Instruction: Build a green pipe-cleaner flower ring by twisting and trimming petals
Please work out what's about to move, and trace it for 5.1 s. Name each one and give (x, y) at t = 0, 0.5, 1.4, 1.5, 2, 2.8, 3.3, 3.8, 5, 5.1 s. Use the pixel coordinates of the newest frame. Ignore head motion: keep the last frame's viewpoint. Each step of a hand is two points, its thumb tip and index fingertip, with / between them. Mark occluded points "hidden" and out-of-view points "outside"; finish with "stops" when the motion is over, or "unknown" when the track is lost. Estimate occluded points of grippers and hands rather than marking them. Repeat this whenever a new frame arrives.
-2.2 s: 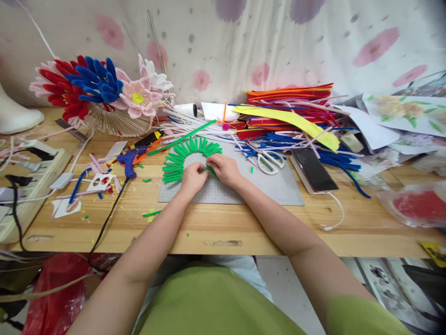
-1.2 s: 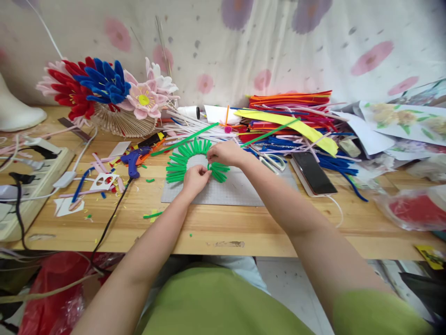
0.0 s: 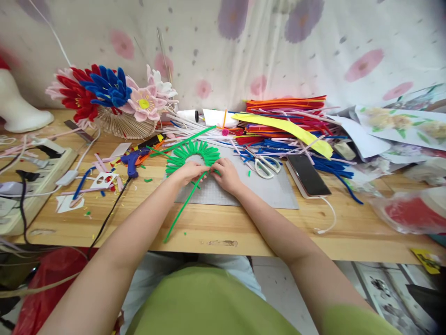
left hand: (211, 169)/(207, 173) (211, 162)/(208, 167) (210, 165)/(203, 165) (209, 169)/(203, 167) (208, 171)/(205, 170) (206, 164)/(202, 166) (201, 161)/(199, 164) (202, 164)/(202, 165) (207, 167)/(202, 168) (206, 163)/(202, 168)
right hand: (211, 171)/(210, 172) (206, 171)/(204, 176) (215, 165)/(219, 166) (216, 168)/(218, 170) (215, 172)/(215, 173) (217, 161)/(216, 163) (214, 160)/(215, 162) (218, 168)/(212, 169) (216, 172)/(217, 173) (216, 173)/(216, 174)

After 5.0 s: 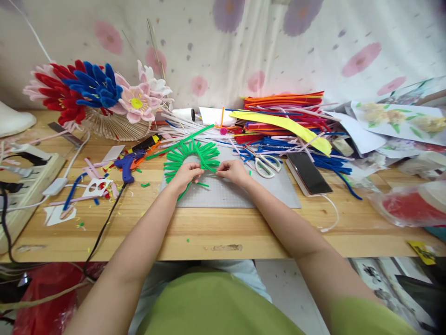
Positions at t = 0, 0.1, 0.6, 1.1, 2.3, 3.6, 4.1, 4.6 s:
white-handled scissors: (263, 163) (263, 163) (263, 163) (262, 164) (210, 163) (210, 165) (236, 156) (260, 164)
left hand: (207, 169)/(202, 171) (206, 165)/(202, 170) (203, 163)/(201, 172) (199, 166)/(194, 160) (200, 171)/(190, 148) (201, 169)/(195, 156) (200, 168)/(196, 159) (205, 170)/(199, 167)
right hand: (216, 174)/(217, 174) (216, 174)/(216, 175) (241, 165)/(239, 162) (263, 166)/(265, 165) (219, 169)/(215, 157) (212, 172)/(213, 163) (233, 164)/(236, 154) (255, 158)/(258, 155)

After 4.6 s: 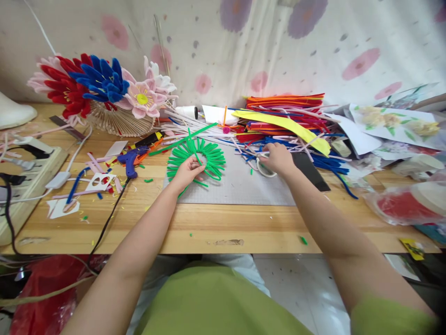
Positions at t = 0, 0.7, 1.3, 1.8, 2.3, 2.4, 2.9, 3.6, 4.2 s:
left hand: (208, 166)/(202, 164) (210, 167)/(200, 165) (209, 166)/(200, 164) (216, 169)/(208, 172) (216, 166)/(207, 168) (216, 163)/(208, 167) (212, 162)/(207, 165) (212, 164)/(208, 167) (209, 163)/(207, 169)
right hand: (256, 157)/(259, 153) (217, 161)/(219, 162) (218, 180)/(216, 182) (217, 180)/(216, 181) (220, 175)/(219, 176) (220, 173)/(218, 174) (217, 171)/(217, 172) (217, 171)/(218, 173) (211, 159)/(204, 159)

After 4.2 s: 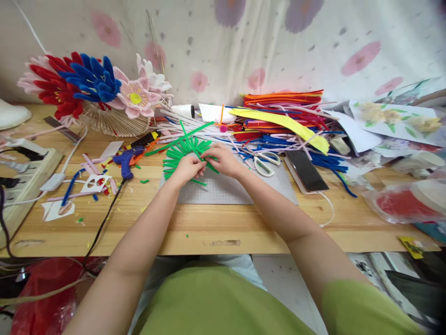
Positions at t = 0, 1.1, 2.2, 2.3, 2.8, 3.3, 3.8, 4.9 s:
left hand: (206, 163)/(204, 169) (198, 162)/(194, 161) (212, 159)/(204, 161) (216, 158)/(207, 160) (208, 156)/(205, 158) (205, 157)/(201, 160) (205, 160)/(201, 163) (209, 157)/(203, 164)
right hand: (208, 159)/(201, 159) (195, 156)/(197, 155) (211, 159)/(210, 161) (211, 165)/(209, 167) (215, 164)/(215, 166) (210, 169)/(207, 169) (215, 174)/(216, 175) (216, 172)/(214, 167)

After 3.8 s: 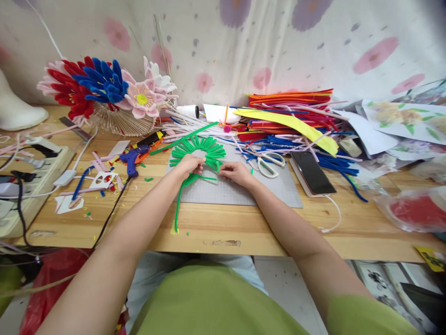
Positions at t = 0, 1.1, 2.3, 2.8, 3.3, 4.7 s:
left hand: (208, 159)/(203, 163) (212, 157)/(205, 164) (208, 154)/(202, 163) (210, 155)/(202, 163) (211, 159)/(206, 167) (208, 169)/(204, 173)
right hand: (217, 174)/(218, 175) (219, 172)/(216, 167) (217, 172)/(218, 169) (218, 170)/(218, 171) (220, 170)/(220, 173) (203, 160)/(203, 159)

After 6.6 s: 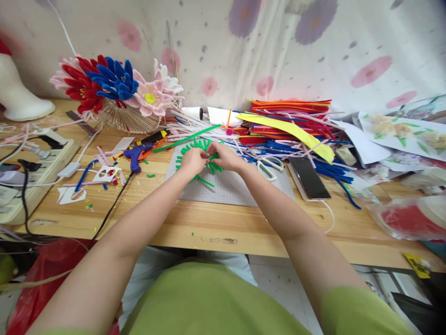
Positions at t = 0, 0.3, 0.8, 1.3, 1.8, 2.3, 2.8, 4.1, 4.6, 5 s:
right hand: (214, 161)/(208, 153) (213, 162)/(206, 157) (212, 166)/(211, 166) (215, 160)/(214, 162) (211, 151)/(211, 154) (210, 154)/(210, 158) (222, 150)/(222, 153) (206, 169)/(209, 155) (209, 166)/(213, 154) (210, 163)/(211, 154)

